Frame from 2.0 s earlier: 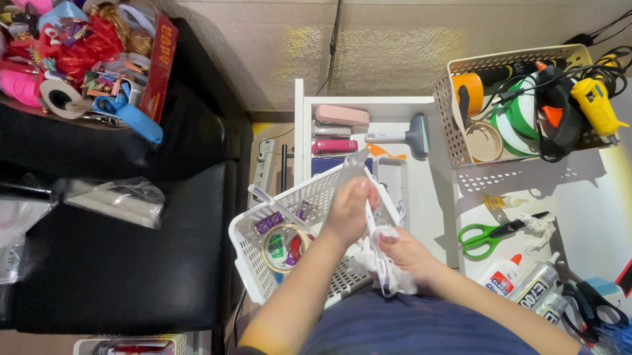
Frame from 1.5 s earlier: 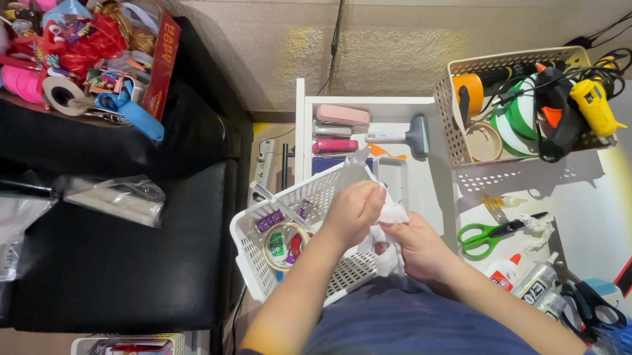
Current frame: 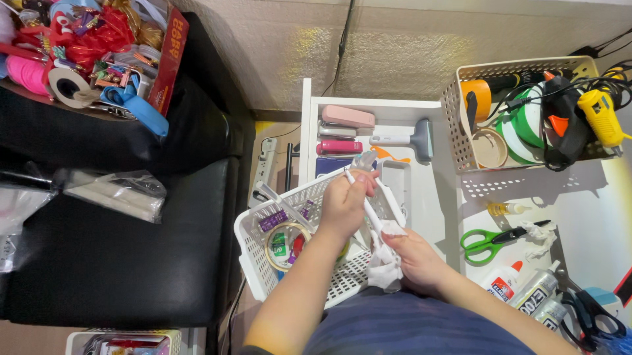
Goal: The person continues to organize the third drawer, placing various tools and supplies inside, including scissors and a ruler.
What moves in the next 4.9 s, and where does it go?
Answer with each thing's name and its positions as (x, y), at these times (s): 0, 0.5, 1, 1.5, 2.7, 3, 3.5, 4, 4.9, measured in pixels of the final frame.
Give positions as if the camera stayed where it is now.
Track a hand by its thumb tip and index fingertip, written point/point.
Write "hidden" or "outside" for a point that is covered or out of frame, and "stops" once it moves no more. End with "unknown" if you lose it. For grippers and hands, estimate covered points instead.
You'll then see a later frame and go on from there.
white pen: (368, 209) (374, 212) (371, 212) (370, 215) (383, 204) (368, 209) (381, 185) (397, 170) (438, 204)
crumpled white wipe: (385, 259) (387, 264) (386, 260) (385, 270) (386, 246) (388, 252) (401, 249) (433, 200) (465, 167)
left hand: (361, 177)/(370, 200) (379, 197)/(389, 220) (371, 191)/(378, 212) (369, 188)/(375, 211) (387, 193)/(383, 214) (355, 176)/(351, 204) (410, 209)/(418, 212) (396, 202)/(402, 196) (431, 227)/(417, 236)
right hand: (384, 236)/(375, 241) (383, 234)/(370, 238) (381, 253)/(377, 254) (375, 248)/(371, 259) (386, 226)/(380, 235) (388, 243)/(393, 256) (413, 215)/(399, 228) (411, 209)/(416, 204) (461, 163)/(447, 176)

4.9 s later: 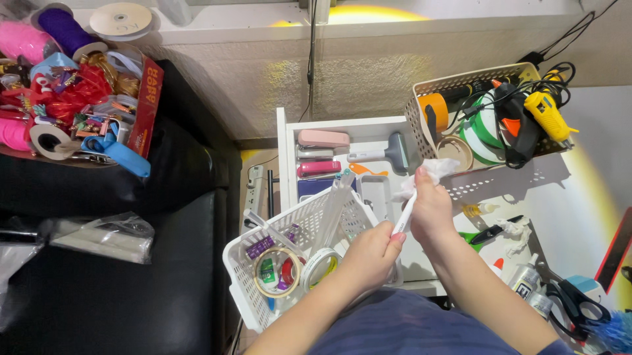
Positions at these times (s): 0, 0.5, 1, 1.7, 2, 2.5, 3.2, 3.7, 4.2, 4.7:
white pen: (406, 212) (392, 177) (394, 175) (390, 186) (396, 214) hidden hidden hidden hidden hidden
crumpled white wipe: (427, 175) (391, 212) (372, 196) (376, 213) (393, 242) (389, 253) (385, 252) (375, 242) (379, 231) (316, 248)
flat white tool with dark tip: hidden hidden hidden hidden hidden hidden hidden hidden (326, 241) (307, 246)
left hand: (401, 234)/(390, 246) (375, 216)/(379, 215) (383, 221)/(376, 230) (386, 232)/(381, 242) (374, 229)/(371, 228) (348, 245)/(348, 249) (330, 251)/(330, 254) (347, 260)/(344, 262) (297, 231)/(299, 234) (302, 234)/(303, 243)
right hand: (422, 171)/(412, 185) (431, 195)/(377, 201) (384, 190)/(372, 193) (380, 215)/(376, 216) (399, 228)/(398, 243) (387, 249)/(394, 253) (382, 263)/(382, 259) (374, 253)/(372, 248) (395, 232)/(379, 226) (311, 252)/(319, 260)

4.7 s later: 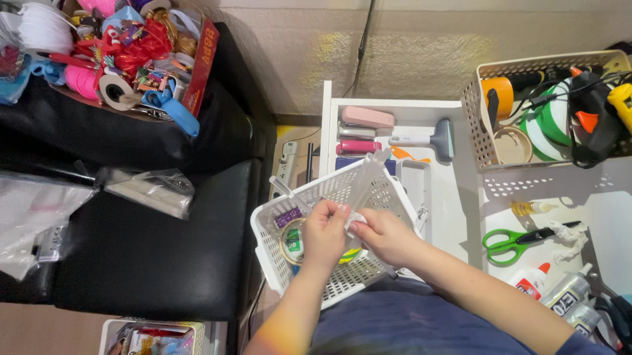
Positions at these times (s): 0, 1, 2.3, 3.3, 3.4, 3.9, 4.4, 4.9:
crumpled white wipe: (355, 222) (359, 250) (360, 259) (386, 208) (385, 208) (389, 223) (395, 213) (384, 210)
flat white tool with dark tip: (348, 219) (352, 210) (358, 208) (371, 212) (371, 212) (378, 213) (368, 220) (371, 227)
left hand: (344, 206)/(344, 215) (347, 203)/(362, 204) (355, 212)/(367, 200) (379, 221)/(371, 204) (380, 221)/(372, 205) (382, 225)/(373, 209) (365, 214)/(371, 210) (368, 224)/(374, 222)
right hand: (351, 225)/(357, 235) (355, 248)/(358, 255) (355, 245)/(353, 254) (377, 211)/(375, 213) (376, 213)/(377, 215) (384, 215)/(385, 220) (397, 196)/(393, 196) (382, 220)/(377, 209)

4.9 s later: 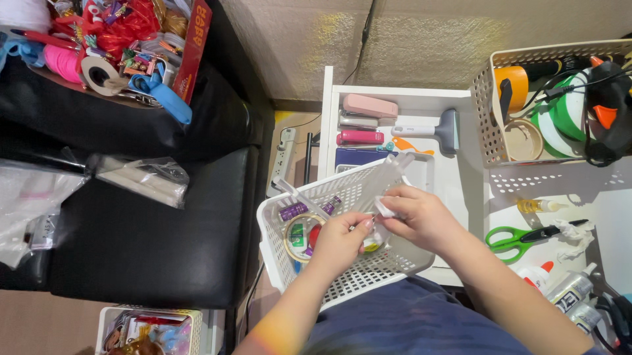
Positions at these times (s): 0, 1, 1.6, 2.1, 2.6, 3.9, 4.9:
crumpled white wipe: (385, 208) (401, 184) (381, 222) (381, 222) (392, 210) (397, 224) (366, 225)
flat white tool with dark tip: (371, 225) (368, 232) (371, 237) (370, 241) (372, 240) (380, 243) (362, 199)
left hand: (368, 221)/(374, 219) (367, 220)/(375, 223) (367, 232)/(372, 235) (370, 233)/(374, 238) (373, 229)/(377, 232) (378, 235)/(382, 242) (351, 204)/(355, 196)
right hand: (383, 219)/(378, 207) (412, 206)/(409, 172) (389, 225)/(382, 224) (388, 229)/(380, 224) (394, 218)/(384, 214) (403, 228)/(398, 230) (357, 223)/(349, 212)

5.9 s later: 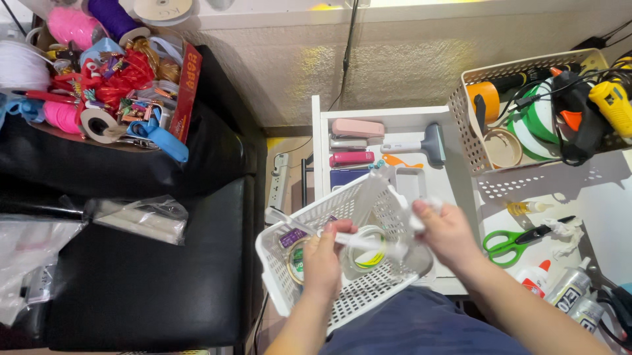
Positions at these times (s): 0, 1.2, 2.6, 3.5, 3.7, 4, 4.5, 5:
crumpled white wipe: (423, 214) (392, 242) (400, 228) (452, 182) (439, 202) (383, 242) (396, 274) (397, 267)
flat white tool with dark tip: (363, 243) (356, 242) (405, 202) (415, 219) (376, 205) (375, 194) (381, 238) (390, 223)
left hand: (330, 226)/(350, 226) (316, 228)/(339, 221) (376, 233)/(391, 248) (392, 249)/(403, 267) (369, 234)/(388, 246) (372, 256)/(379, 255) (365, 234)/(376, 222) (380, 235)/(372, 236)
right hand: (416, 204)/(410, 219) (379, 248)/(381, 251) (400, 222)/(393, 229) (453, 179)/(448, 183) (445, 187)/(429, 191) (390, 225)/(389, 223) (411, 272)/(403, 277) (397, 258)/(388, 254)

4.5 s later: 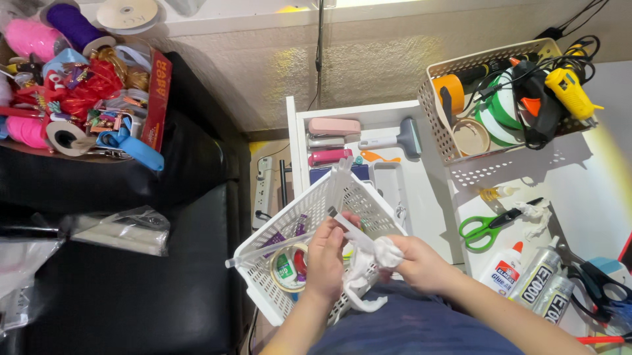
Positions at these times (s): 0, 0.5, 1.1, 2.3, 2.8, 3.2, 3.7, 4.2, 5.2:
crumpled white wipe: (372, 266) (374, 260) (413, 260) (418, 273) (418, 268) (415, 256) (411, 251) (408, 247) (406, 234)
flat white tool with dark tip: (355, 233) (364, 217) (402, 226) hidden hidden hidden hidden hidden hidden
left hand: (339, 230)/(350, 217) (355, 230)/(348, 231) (323, 234)/(329, 224) (343, 252)/(328, 240) (356, 252)/(353, 241) (365, 258)/(366, 249) (344, 252)/(344, 246) (340, 266)/(331, 248) (327, 240)/(317, 230)
right hand: (387, 263)/(379, 268) (372, 250)/(365, 248) (414, 240)/(409, 245) (416, 262)/(405, 252) (424, 259)/(429, 255) (413, 265)/(421, 246) (431, 254)/(438, 236) (397, 211)/(405, 219) (401, 218)/(399, 215)

